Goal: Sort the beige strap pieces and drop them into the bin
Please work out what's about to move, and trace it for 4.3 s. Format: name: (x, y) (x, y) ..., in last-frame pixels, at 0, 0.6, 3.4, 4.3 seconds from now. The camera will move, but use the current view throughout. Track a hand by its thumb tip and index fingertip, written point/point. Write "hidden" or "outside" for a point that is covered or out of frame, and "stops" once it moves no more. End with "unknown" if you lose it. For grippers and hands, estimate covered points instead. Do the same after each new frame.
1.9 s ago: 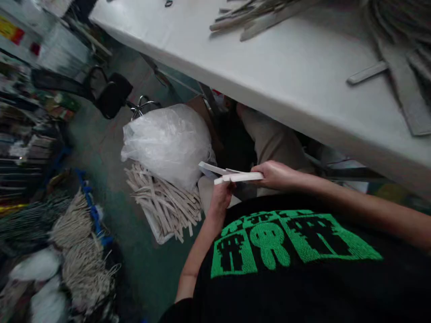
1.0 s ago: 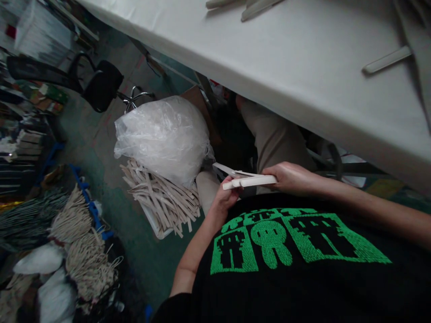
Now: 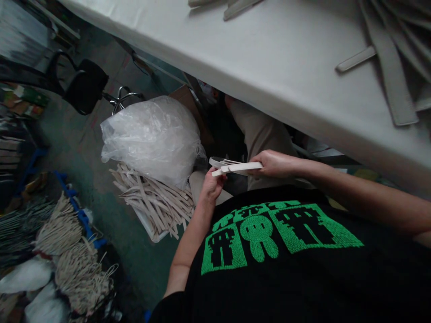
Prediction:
bunch of beige straps: (241, 166) (237, 158) hidden (226, 133)
beige strap in clear sleeve: (218, 163) (230, 166) (213, 206) (225, 175)
left hand: (240, 171)/(234, 168) (245, 166)/(240, 165) (182, 163)/(182, 158) (243, 160)/(243, 168)

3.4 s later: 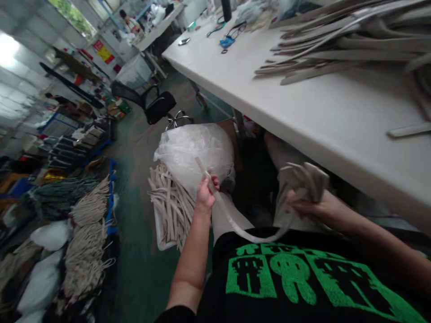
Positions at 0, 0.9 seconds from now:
beige strap in clear sleeve: (234, 226) (258, 197)
left hand: (218, 176)/(220, 172) (278, 188)/(276, 197)

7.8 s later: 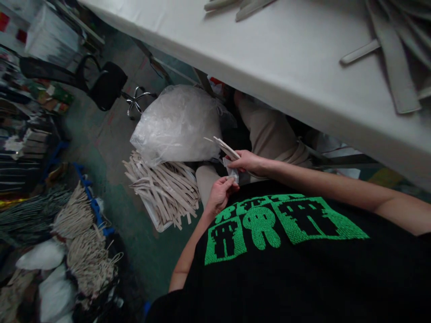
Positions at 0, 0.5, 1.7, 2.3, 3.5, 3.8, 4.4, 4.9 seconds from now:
bunch of beige straps: (227, 149) (227, 151) (244, 155) (241, 151) (239, 151) (238, 150) (249, 164) (252, 153)
clear plastic sleeve: (232, 174) (233, 171) (220, 151) (224, 151) (216, 162) (206, 152) (207, 157) (211, 155)
single beige strap: hidden hidden (236, 157) (236, 156) (242, 166) (224, 157) (224, 161) (230, 156)
right hand: (237, 170)/(236, 165) (241, 163)/(240, 162) (254, 169)/(259, 178) (250, 166)/(255, 175) unknown

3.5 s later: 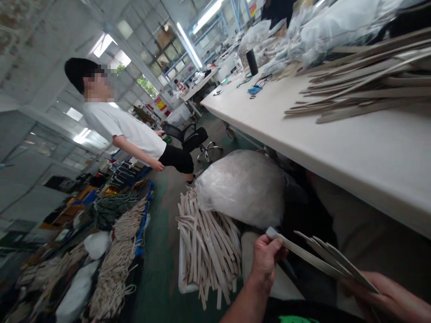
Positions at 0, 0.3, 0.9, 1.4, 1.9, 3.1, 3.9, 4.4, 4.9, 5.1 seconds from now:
bunch of beige straps: (308, 236) (308, 236) (323, 262) (328, 247) (317, 249) (335, 263) (336, 226) (322, 251) (416, 284) (355, 214)
clear plastic sleeve: (273, 234) (265, 218) (263, 223) (267, 222) (300, 245) (288, 232) (295, 234) (299, 253) (304, 275) (297, 277)
single beige strap: (310, 257) (285, 234) (284, 238) (291, 234) (308, 251) (302, 244) (309, 250) (307, 262) (304, 275) (297, 277)
left hand: (293, 236)/(292, 237) (303, 241)/(296, 240) (292, 239)/(286, 240) (291, 237)/(287, 238) (335, 269)/(327, 264) (312, 251)/(307, 249) (321, 256)/(315, 256) (306, 238)/(334, 253) (259, 202)/(262, 199) (283, 212)/(284, 208)

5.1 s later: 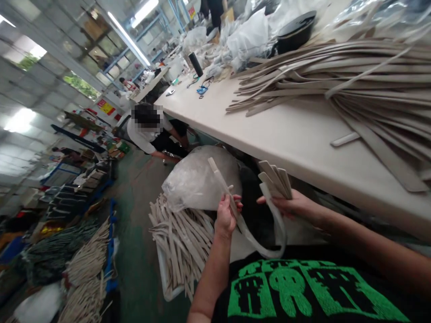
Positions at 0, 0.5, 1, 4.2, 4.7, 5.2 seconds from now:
bunch of beige straps: (277, 181) (243, 168) (244, 178) (296, 188) (283, 179) (245, 210)
clear plastic sleeve: (253, 240) (254, 230) (250, 219) hidden hidden hidden
single beige strap: (253, 240) (254, 230) (250, 219) hidden hidden hidden
clear plastic sleeve: hidden hidden hidden hidden (231, 213) (252, 234)
left hand: (239, 195)/(240, 191) (259, 208)/(262, 207) (261, 203)/(263, 209) (250, 211)/(253, 213) (243, 220)/(242, 218) (268, 232)/(266, 232)
right hand: (281, 201)/(272, 205) (251, 184)/(253, 187) (251, 191)/(256, 192) (295, 193)/(302, 193) (288, 190)/(292, 197) (258, 228)/(269, 231)

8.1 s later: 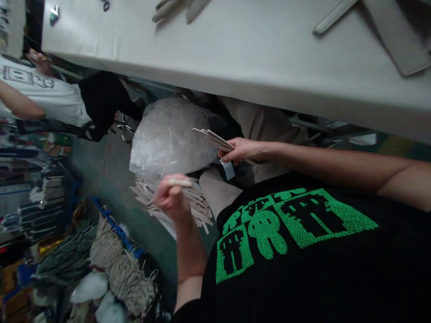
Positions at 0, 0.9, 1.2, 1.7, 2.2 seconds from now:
bunch of beige straps: (217, 140) (229, 120) (230, 123) (237, 115) (222, 152)
clear plastic sleeve: (228, 169) (234, 161) (236, 162) (233, 162) (216, 160)
right hand: (233, 164)/(232, 159) (231, 137)/(234, 145) (235, 135)/(234, 148) (238, 131)/(239, 139) (237, 165)/(240, 162)

